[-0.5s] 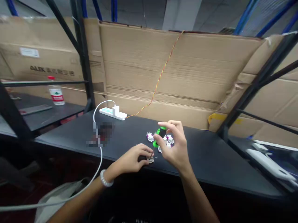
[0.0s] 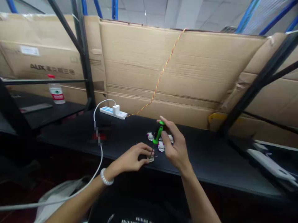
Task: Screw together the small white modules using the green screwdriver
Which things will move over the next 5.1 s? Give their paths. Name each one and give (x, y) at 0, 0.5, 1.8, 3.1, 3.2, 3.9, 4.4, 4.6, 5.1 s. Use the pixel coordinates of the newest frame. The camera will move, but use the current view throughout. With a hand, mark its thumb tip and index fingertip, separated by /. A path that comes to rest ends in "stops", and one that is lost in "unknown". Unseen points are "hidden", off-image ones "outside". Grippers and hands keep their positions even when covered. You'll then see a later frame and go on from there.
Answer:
green and black screwdriver: (157, 138) (157, 138) (156, 137) (157, 138) (158, 136) (158, 137) (160, 137) (165, 135) (171, 135)
right hand: (162, 132)/(158, 119) (159, 133)/(158, 121) (159, 133)/(157, 116) (157, 131)/(158, 118) (162, 130)/(159, 115) (160, 131)/(159, 115) (161, 131)/(162, 117) (167, 129)/(169, 116) (171, 129)/(175, 119)

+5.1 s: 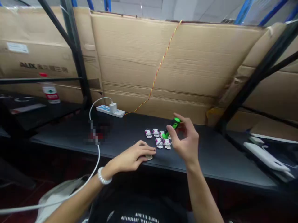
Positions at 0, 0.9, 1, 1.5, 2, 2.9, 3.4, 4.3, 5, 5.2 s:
green and black screwdriver: (168, 132) (175, 136) (174, 140) (169, 152) (169, 156) (179, 141) (179, 140) (180, 140) (180, 140) (183, 136)
left hand: (147, 159)/(158, 155) (146, 156)/(155, 150) (146, 155)/(154, 151) (145, 154)/(154, 151) (147, 155)/(154, 151) (149, 155)/(152, 150) (150, 151)/(154, 154) (153, 151)/(154, 154) (149, 145)/(153, 147) (151, 141)/(154, 141)
right hand: (169, 126)/(172, 115) (180, 127)/(180, 120) (178, 128)/(175, 122) (165, 137)/(164, 137) (164, 143)/(166, 145) (181, 123)/(177, 124) (181, 123)/(178, 124) (181, 123)/(178, 124) (184, 123)/(179, 123) (192, 121)/(184, 122)

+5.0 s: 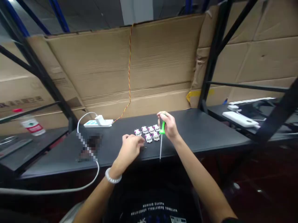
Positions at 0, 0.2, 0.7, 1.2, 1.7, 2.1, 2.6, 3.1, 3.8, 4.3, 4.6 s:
green and black screwdriver: (162, 130) (162, 126) (152, 138) (152, 136) (152, 135) (148, 140) (143, 146) (145, 144) (149, 137) (150, 131) (146, 132)
small white module: hidden (135, 150) (135, 150) (135, 150) (135, 150) (135, 150) (134, 152) (135, 150) (136, 150) (139, 150) (141, 151)
left hand: (140, 143)/(144, 144) (139, 139)/(141, 138) (138, 138)/(137, 139) (138, 136)/(137, 135) (135, 136)/(138, 138) (130, 144)/(134, 144) (129, 149)/(133, 149) (132, 147)/(134, 151) (133, 151)/(136, 153) (135, 153)/(137, 155) (137, 155)/(140, 155)
right hand: (160, 114)/(158, 116) (164, 111)/(161, 113) (140, 141)/(139, 141) (139, 137)/(140, 139) (139, 137)/(139, 140) (135, 144)/(134, 146) (134, 150)/(132, 151) (137, 146)/(137, 148) (139, 139)/(138, 135) (147, 126)/(147, 116) (142, 126)/(146, 117)

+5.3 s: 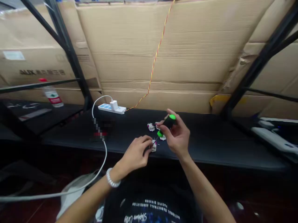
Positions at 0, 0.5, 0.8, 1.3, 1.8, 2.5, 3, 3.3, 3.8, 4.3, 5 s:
green and black screwdriver: (163, 129) (160, 128) (157, 128) (157, 128) (159, 127) (158, 126) (158, 127) stops
right hand: (159, 125)/(165, 111) (153, 126)/(162, 107) (152, 127)/(157, 106) (154, 126)/(154, 108) (155, 126)/(156, 107) (157, 122)/(153, 109) (156, 123)/(152, 112) (159, 121)/(153, 107) (157, 122)/(154, 109) (155, 125)/(153, 112) (158, 123)/(156, 110)

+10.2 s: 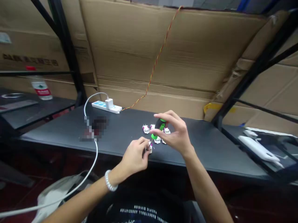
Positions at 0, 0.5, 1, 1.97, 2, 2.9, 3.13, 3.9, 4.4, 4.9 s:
green and black screwdriver: (156, 132) (151, 132) (171, 126) (182, 127) (182, 127) (179, 125) (179, 126) (178, 125) (177, 127) (176, 127)
small white module: (149, 149) (150, 148) (146, 144) (145, 141) (145, 141) (146, 143) (146, 144) (146, 144) (147, 147) (148, 149)
left hand: (146, 151)/(150, 151) (146, 151)/(150, 152) (145, 146)/(147, 147) (149, 157)/(155, 158) (150, 158)/(155, 158) (142, 143)/(145, 147) (145, 143)/(146, 147) (145, 145)/(148, 149) (148, 146)/(149, 150) (147, 148)/(149, 152)
right hand: (151, 130)/(152, 115) (148, 128)/(145, 115) (174, 123)/(179, 108) (185, 124)/(191, 112) (185, 124)/(191, 112) (182, 123)/(188, 111) (181, 123)/(187, 111) (181, 123)/(185, 111) (178, 124)/(185, 111) (179, 125)/(184, 111)

